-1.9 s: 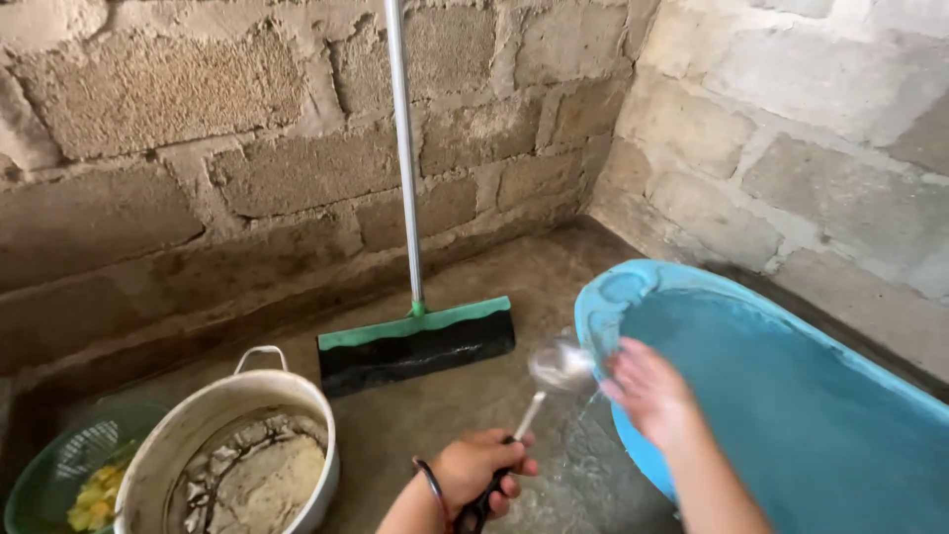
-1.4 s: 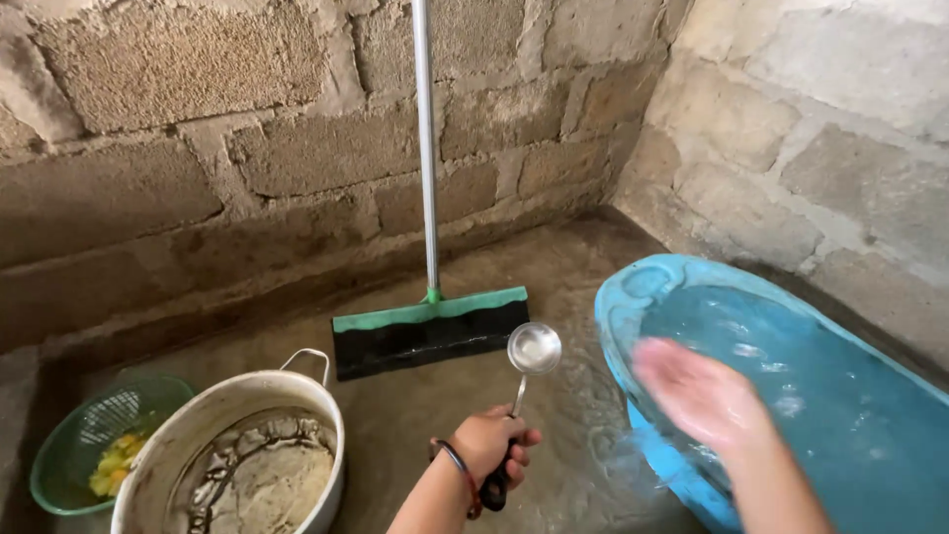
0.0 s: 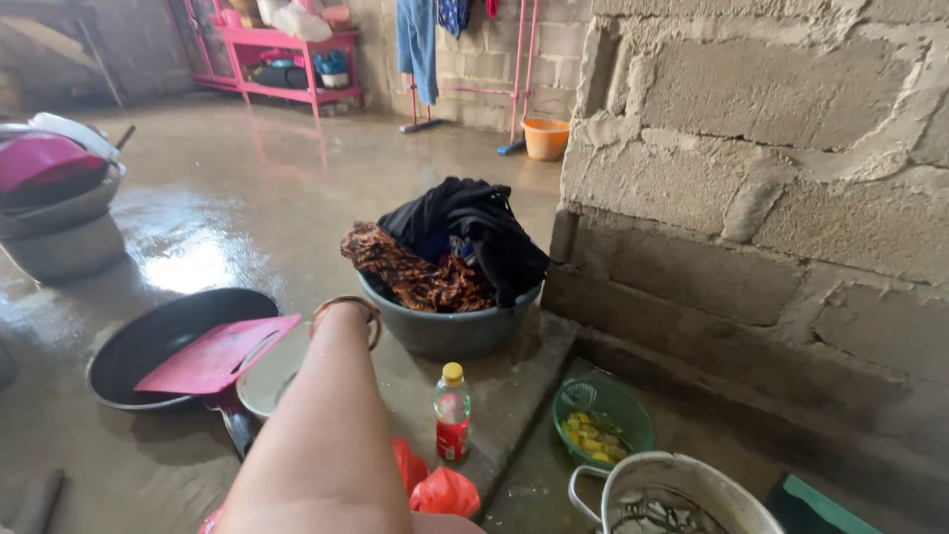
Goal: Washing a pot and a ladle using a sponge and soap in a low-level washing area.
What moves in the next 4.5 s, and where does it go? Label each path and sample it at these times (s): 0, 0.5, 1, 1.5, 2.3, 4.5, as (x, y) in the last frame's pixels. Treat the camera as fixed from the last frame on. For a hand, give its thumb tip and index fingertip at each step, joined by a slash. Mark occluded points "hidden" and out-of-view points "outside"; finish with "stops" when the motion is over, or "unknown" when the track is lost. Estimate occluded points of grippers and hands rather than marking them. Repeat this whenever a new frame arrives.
metal ladle with black handle: hidden (353, 292) (367, 394) hidden hidden hidden
two-handled aluminium pot: (685, 501) (685, 501) (685, 501) (684, 528) outside outside
left hand: (367, 318)/(354, 324) (365, 297)/(329, 313) (633, 340)/(617, 328) (637, 444)/(614, 459) outside (936, 390)/(925, 388)

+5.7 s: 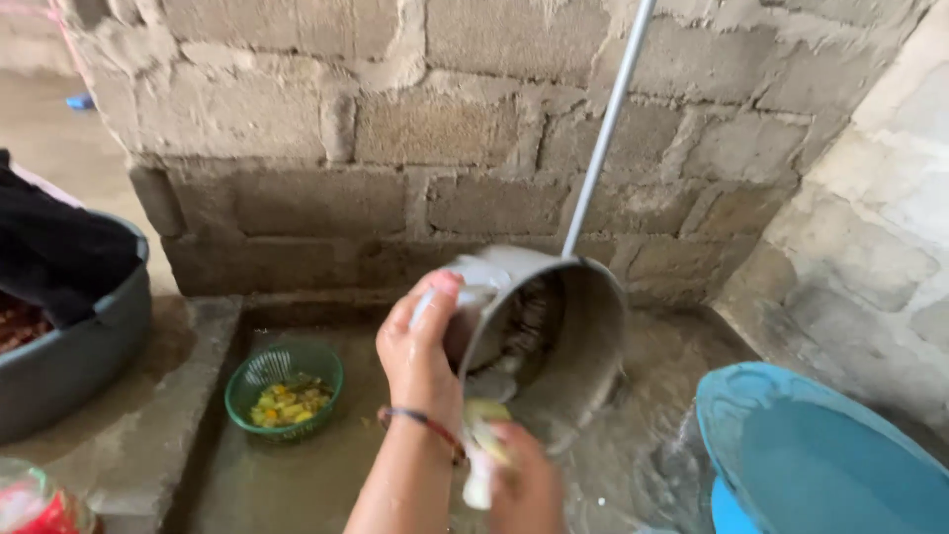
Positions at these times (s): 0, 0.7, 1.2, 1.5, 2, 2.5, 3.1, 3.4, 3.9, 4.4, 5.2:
two-handled aluminium pot: (534, 347) (507, 336) (522, 368) (531, 356) (558, 376) (544, 339) (615, 344) (571, 333) (552, 317) (525, 317) (541, 335)
yellow sponge with pink-handled scrubber: (483, 438) (531, 415) (471, 446) (540, 422) (537, 437) (569, 421) (618, 397) (582, 391) (514, 380) (539, 404) (518, 413)
left hand: (446, 288)/(450, 280) (419, 285)/(421, 281) (439, 301)/(436, 297) (459, 300)/(459, 298) (504, 317)/(504, 316) (616, 373)/(581, 270) (568, 414)/(537, 409) (506, 351)/(498, 377) (430, 307)/(424, 347) (425, 312)/(420, 346) (434, 313)/(434, 342)
right hand: (493, 458)/(489, 421) (522, 441)/(514, 421) (494, 477)/(476, 438) (538, 466)/(517, 440) (542, 501)/(534, 428) (500, 475)/(512, 440) (628, 345)/(617, 349) (519, 411)/(505, 407) (519, 419)/(508, 367) (543, 443)/(527, 403) (529, 442)/(509, 410)

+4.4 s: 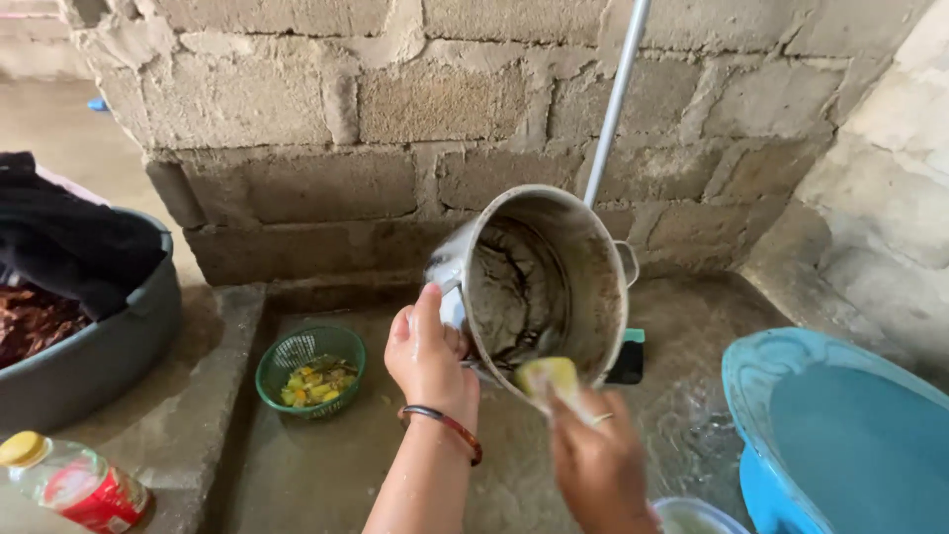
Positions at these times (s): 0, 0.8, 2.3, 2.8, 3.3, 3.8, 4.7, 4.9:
two-handled aluminium pot: (531, 294) (548, 310) (569, 382) (643, 378) (636, 385) (613, 380) (586, 387) (591, 392)
yellow sponge with pink-handled scrubber: (547, 380) (526, 389) (552, 363) (486, 408) (493, 420) (589, 238) (617, 285) (592, 276)
left hand: (429, 292)/(426, 326) (439, 293)/(440, 322) (479, 276)/(463, 309) (471, 281)/(456, 323) (474, 283)/(462, 322) (478, 289)/(460, 325) (465, 312)/(445, 349) (469, 329)/(457, 356)
right hand: (553, 418)/(535, 378) (539, 417)/(516, 386) (563, 376)/(552, 334) (519, 410)/(501, 373) (536, 425)/(512, 399) (583, 280)/(582, 252) (616, 269)/(630, 230) (595, 288)/(598, 245)

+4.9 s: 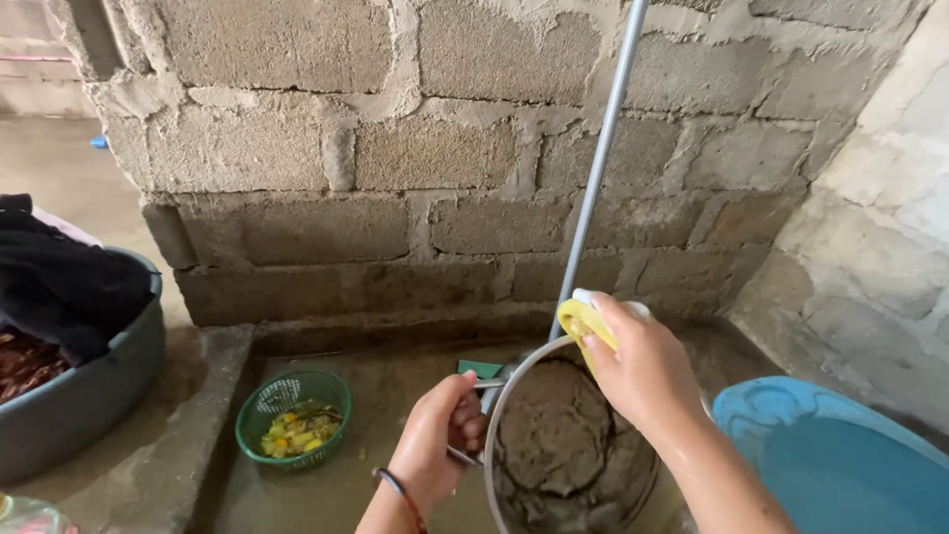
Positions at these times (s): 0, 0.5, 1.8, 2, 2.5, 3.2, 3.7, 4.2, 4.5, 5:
two-handled aluminium pot: (586, 442) (585, 411) (618, 332) (581, 307) (579, 295) (601, 303) (555, 285) (579, 299) (545, 300) (534, 294)
yellow sponge with pink-handled scrubber: (586, 323) (595, 320) (556, 376) (506, 402) (494, 414) (580, 340) (522, 382) (562, 364) (518, 405) (530, 423)
left hand: (465, 375)/(452, 402) (510, 414)/(484, 398) (506, 366)/(523, 382) (469, 380)/(489, 376) (437, 366)/(475, 369) (484, 379)/(472, 391) (492, 374)/(470, 384) (505, 398)/(488, 405) (479, 394)/(474, 395) (470, 392)/(461, 397)
right hand: (589, 336)/(590, 293) (616, 346)/(612, 299) (571, 382)/(565, 364) (522, 417)/(511, 394) (510, 424)/(499, 398) (574, 368)/(567, 371) (548, 417)/(528, 389) (565, 396)/(561, 380) (544, 419)/(521, 397) (554, 423)/(538, 405)

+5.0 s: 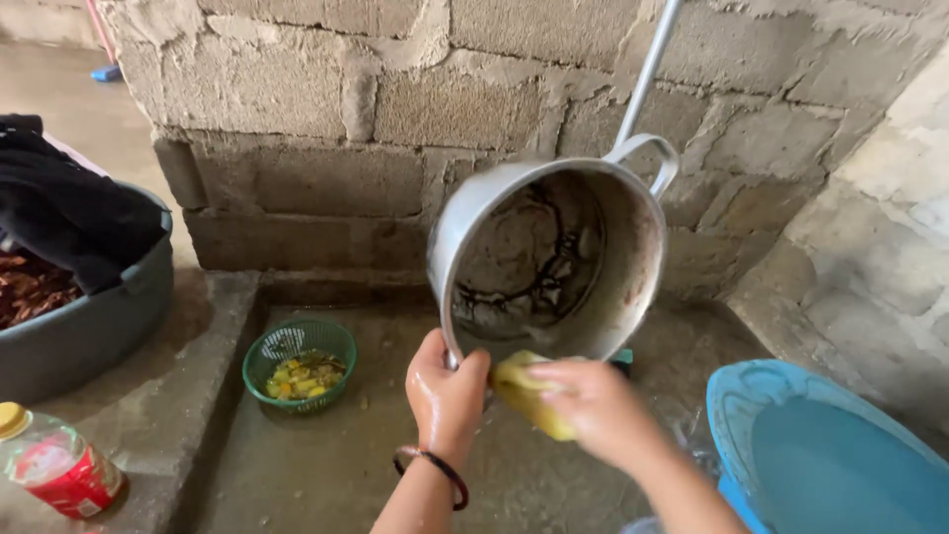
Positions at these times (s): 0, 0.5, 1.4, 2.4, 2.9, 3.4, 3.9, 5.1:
two-handled aluminium pot: (547, 267) (573, 288) (543, 363) (491, 463) (492, 435) (491, 430) (490, 435) (506, 443)
yellow sponge with pink-handled scrubber: (531, 393) (659, 384) (633, 389) (490, 404) (409, 403) (410, 382) (447, 357) (421, 402)
left hand: (477, 358)/(468, 362) (489, 352)/(473, 355) (473, 388)/(467, 389) (421, 467)/(415, 463) (417, 454)/(397, 409) (417, 451)/(394, 412) (421, 448)/(397, 408) (429, 455)/(413, 427)
right hand: (555, 395)/(540, 377) (655, 395)/(657, 373) (636, 389)/(638, 372) (497, 415)/(491, 390) (438, 411)/(421, 383) (433, 390)/(409, 374) (444, 379)/(424, 360) (439, 420)/(411, 405)

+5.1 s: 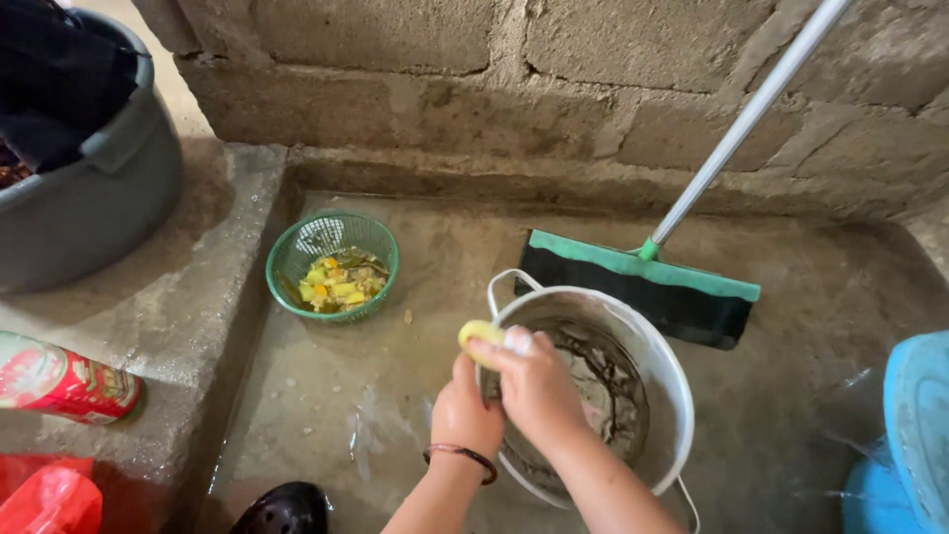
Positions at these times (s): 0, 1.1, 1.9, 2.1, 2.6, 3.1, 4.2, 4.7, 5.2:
two-handled aluminium pot: (586, 398) (598, 421) (607, 420) (607, 411) (606, 411) (604, 412) (615, 420) (616, 423) (602, 381)
yellow sponge with pink-handled scrubber: (483, 343) (549, 316) (572, 305) (515, 329) (659, 314) (620, 300) (561, 313) (562, 335) (869, 502)
left hand: (488, 398)/(469, 361) (528, 452)/(478, 411) (508, 387)/(493, 382) (508, 385)/(491, 382) (511, 394)/(492, 388) (508, 395)/(487, 387) (506, 389)/(504, 362) (509, 384)/(504, 363) (520, 370)/(498, 370)
right hand: (507, 369)/(471, 346) (565, 335)/(542, 300) (570, 334)/(553, 302) (527, 351)/(504, 330) (647, 341)/(641, 310) (619, 295)/(636, 275) (575, 326)/(572, 305) (571, 327)/(564, 314) (862, 513)/(836, 479)

